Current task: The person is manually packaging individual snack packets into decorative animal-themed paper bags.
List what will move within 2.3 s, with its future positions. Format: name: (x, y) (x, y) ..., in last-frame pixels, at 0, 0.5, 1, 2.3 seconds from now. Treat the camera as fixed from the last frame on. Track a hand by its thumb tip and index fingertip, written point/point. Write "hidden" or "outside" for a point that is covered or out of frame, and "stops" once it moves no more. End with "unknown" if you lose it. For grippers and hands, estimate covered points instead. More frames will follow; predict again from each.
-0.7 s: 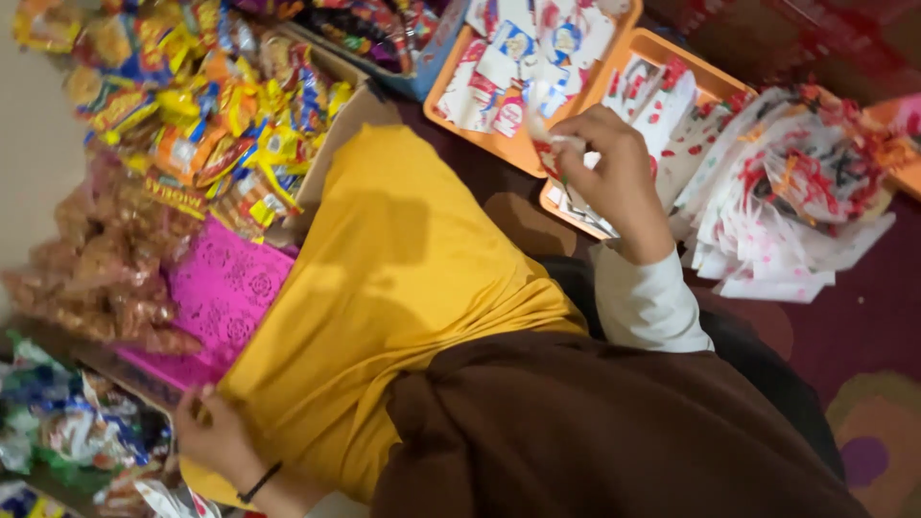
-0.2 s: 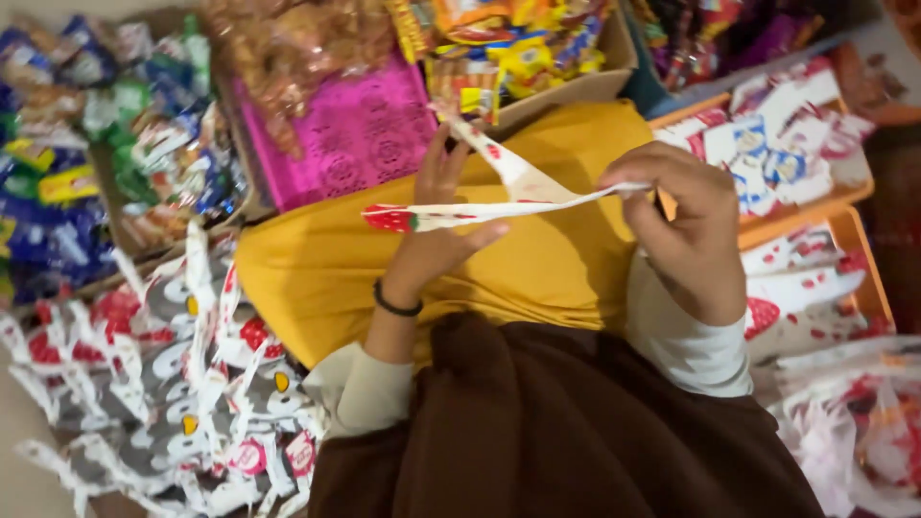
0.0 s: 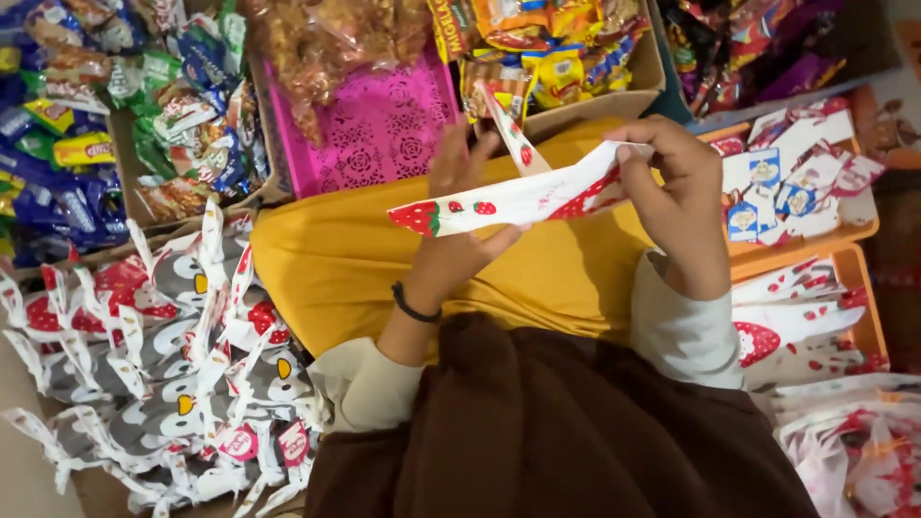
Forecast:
white strawberry-print bag: (530, 194) (442, 177) (436, 193) (222, 144)
left hand: (532, 223)/(493, 139) (470, 188)/(477, 201) (440, 209)/(435, 194) (223, 150)/(153, 117)
right hand: (623, 157)/(603, 146) (509, 158)/(508, 134) (482, 181)/(478, 184) (368, 18)/(369, 4)

